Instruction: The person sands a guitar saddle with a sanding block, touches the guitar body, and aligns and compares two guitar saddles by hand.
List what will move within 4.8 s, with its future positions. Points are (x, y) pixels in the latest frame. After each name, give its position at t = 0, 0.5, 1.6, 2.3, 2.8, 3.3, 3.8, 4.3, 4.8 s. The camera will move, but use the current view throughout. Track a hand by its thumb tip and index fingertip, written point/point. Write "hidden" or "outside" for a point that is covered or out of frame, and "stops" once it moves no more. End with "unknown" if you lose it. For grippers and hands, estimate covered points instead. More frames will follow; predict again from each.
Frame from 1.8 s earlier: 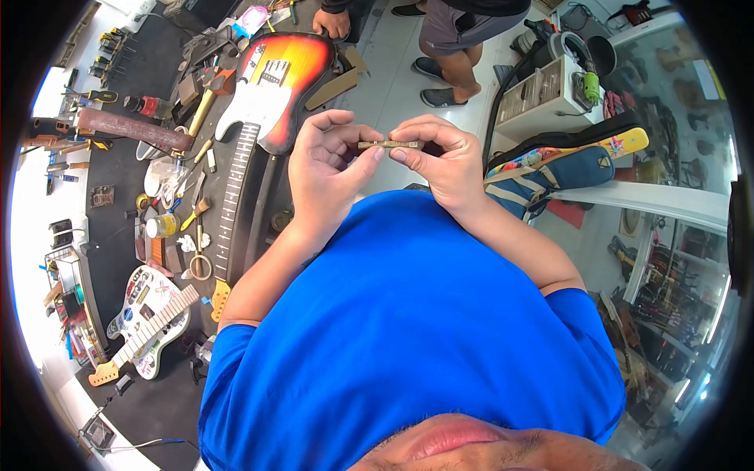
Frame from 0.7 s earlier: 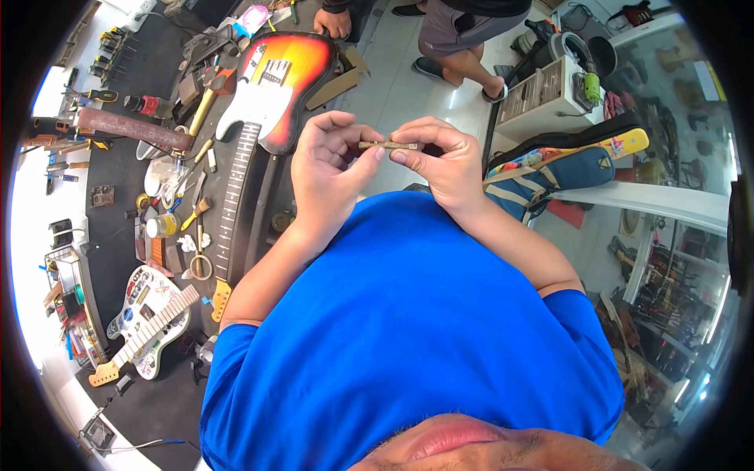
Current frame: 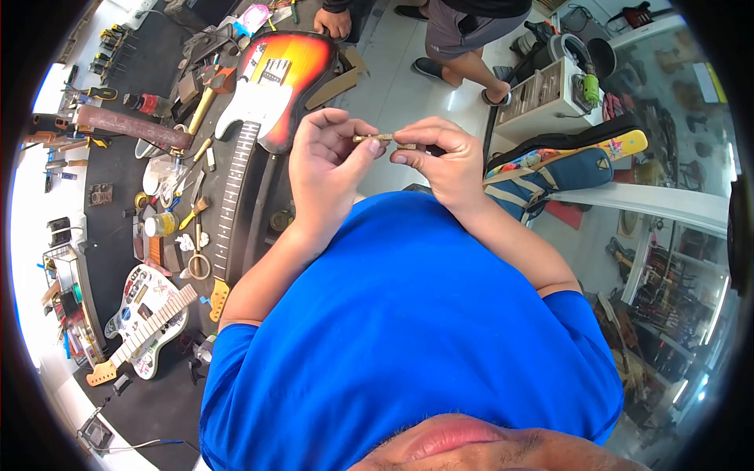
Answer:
small brass guitar saddle: (372, 138) (389, 148) (388, 131) (384, 124) (386, 125) (386, 129) (377, 123) (380, 127) (338, 107)
small brass guitar saddle: (406, 146) (409, 150) (415, 132) (410, 124) (410, 126) (409, 131) (404, 125) (406, 131) (362, 106)
left hand: (373, 141)/(347, 115) (396, 154)/(375, 122) (391, 136)/(367, 112) (387, 128)/(369, 107) (388, 127)/(371, 110) (388, 130)/(372, 115) (379, 129)/(361, 109) (379, 132)/(361, 115) (340, 114)/(326, 100)
right hand: (394, 159)/(396, 141) (392, 160)/(409, 143) (409, 140)/(410, 131) (411, 134)/(409, 120) (408, 136)/(408, 122) (403, 142)/(404, 129) (403, 134)/(405, 125) (399, 136)/(399, 128) (357, 111)/(357, 106)

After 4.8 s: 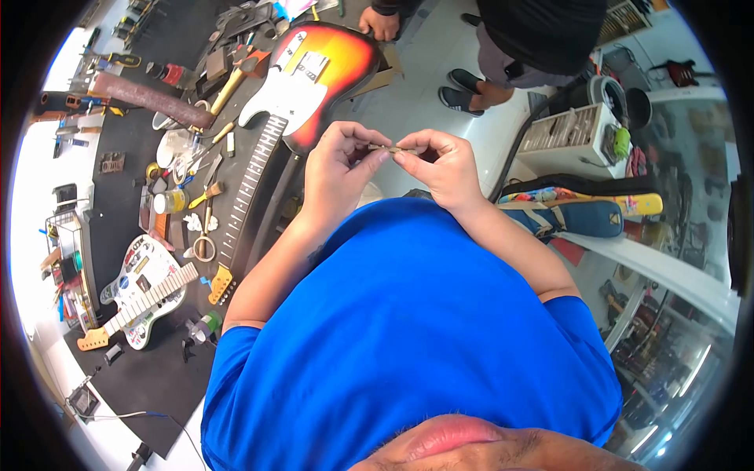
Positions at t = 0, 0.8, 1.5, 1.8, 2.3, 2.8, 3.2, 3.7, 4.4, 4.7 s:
small brass guitar saddle: (379, 147) (258, 56) (224, 67) (227, 63) (239, 58) (243, 55) stops
small brass guitar saddle: (404, 151) (281, 50) (244, 58) (242, 52) (255, 46) (259, 44) stops
left hand: (380, 154)/(368, 138) (261, 58)/(245, 53) (227, 72)/(207, 71) (231, 68)/(210, 65) (242, 63)/(224, 59) (245, 60)/(226, 57) (245, 59)/(227, 56) (245, 55)/(230, 55) stops
right hand: (398, 156)/(398, 149) (277, 56)/(277, 50) (242, 67)/(240, 59) (240, 57)/(242, 49) (254, 53)/(256, 45) (258, 51)/(258, 43) stops

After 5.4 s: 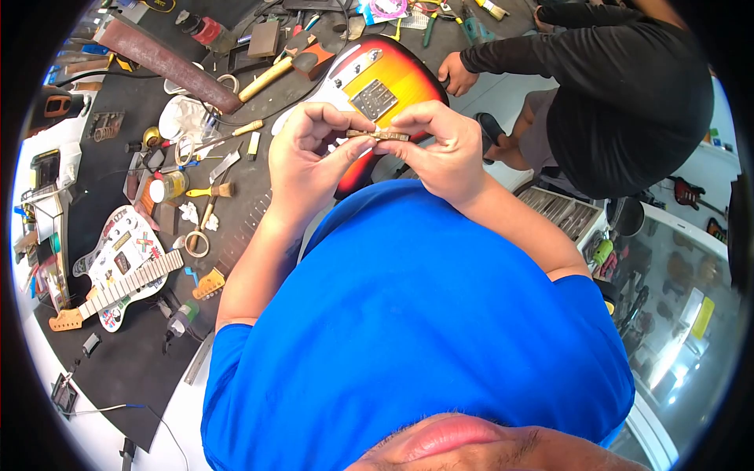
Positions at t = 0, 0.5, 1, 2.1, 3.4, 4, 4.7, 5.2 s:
small brass guitar saddle: (363, 134) (362, 141) (360, 145) (358, 150) (357, 147) (357, 144) (352, 133) (349, 126)
small brass guitar saddle: (394, 137) (392, 144) (391, 147) (388, 153) (388, 149) (387, 147) (392, 135) (392, 125)
left hand: (363, 141)/(342, 122) (361, 149)/(341, 130) (365, 152)/(342, 134) (361, 156)/(337, 139) (360, 152)/(336, 136) (357, 151)/(337, 134) (353, 141)/(327, 123) (352, 134)/(326, 116)
right hand: (384, 142)/(393, 130) (382, 154)/(393, 141) (380, 156)/(393, 145) (377, 160)/(387, 150) (377, 158)/(388, 143) (376, 156)/(387, 143) (379, 140)/(389, 125) (387, 131)/(389, 119)

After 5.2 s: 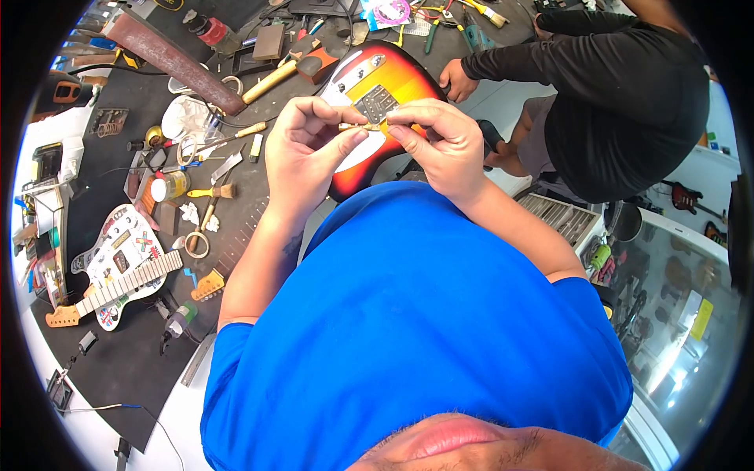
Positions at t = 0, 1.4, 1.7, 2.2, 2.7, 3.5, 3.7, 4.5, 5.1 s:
right hand: (393, 131)/(395, 120) (388, 135)/(391, 120) (386, 135)/(388, 121) (390, 137)/(395, 126) (389, 138)/(397, 127) (392, 142)/(400, 129) stops

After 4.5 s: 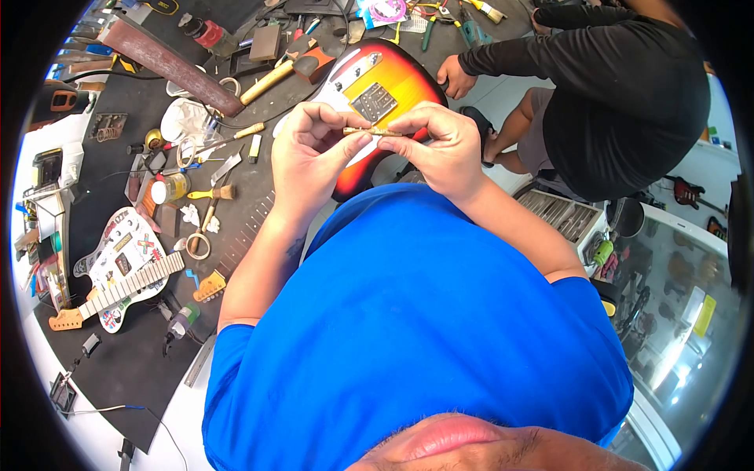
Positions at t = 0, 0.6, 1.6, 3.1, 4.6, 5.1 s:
small brass guitar saddle: (359, 131) (358, 129) (357, 133) (348, 143) (346, 133) (368, 122)
left hand: (362, 138)/(339, 121) (361, 136)/(337, 117) (360, 141)/(337, 122) (353, 149)/(327, 133) (350, 139)/(324, 123) (372, 131)/(350, 107)
right hand: (386, 143)/(392, 133) (383, 141)/(390, 132) (381, 147)/(388, 135) (374, 153)/(381, 141) (371, 143)/(379, 132) (391, 138)/(400, 130)

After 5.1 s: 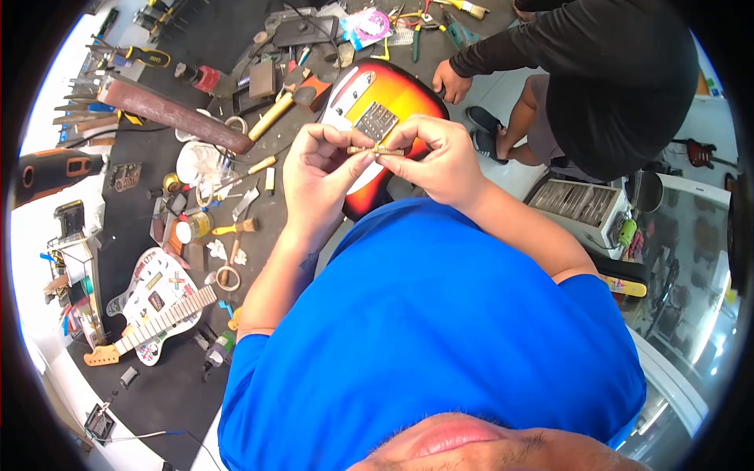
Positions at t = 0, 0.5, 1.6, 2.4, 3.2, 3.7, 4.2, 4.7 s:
small brass guitar saddle: (362, 150) (354, 164) (374, 163) (370, 171) (366, 173) (358, 163) (363, 170) (362, 177)
small brass guitar saddle: (391, 152) (383, 162) (402, 160) (384, 167) (383, 162) (382, 159) (385, 168) (384, 175)
left hand: (367, 157)/(342, 139) (360, 169)/(334, 157) (376, 171)/(348, 155) (375, 179)/(348, 168) (373, 176)/(347, 166) (360, 168)/(331, 163) (366, 175)/(338, 170) (368, 183)/(348, 180)
right hand: (385, 161)/(393, 152) (378, 170)/(384, 160) (399, 170)/(399, 159) (393, 175)/(387, 163) (389, 181)/(376, 167) (390, 164)/(380, 156) (394, 177)/(384, 166) (393, 179)/(382, 169)

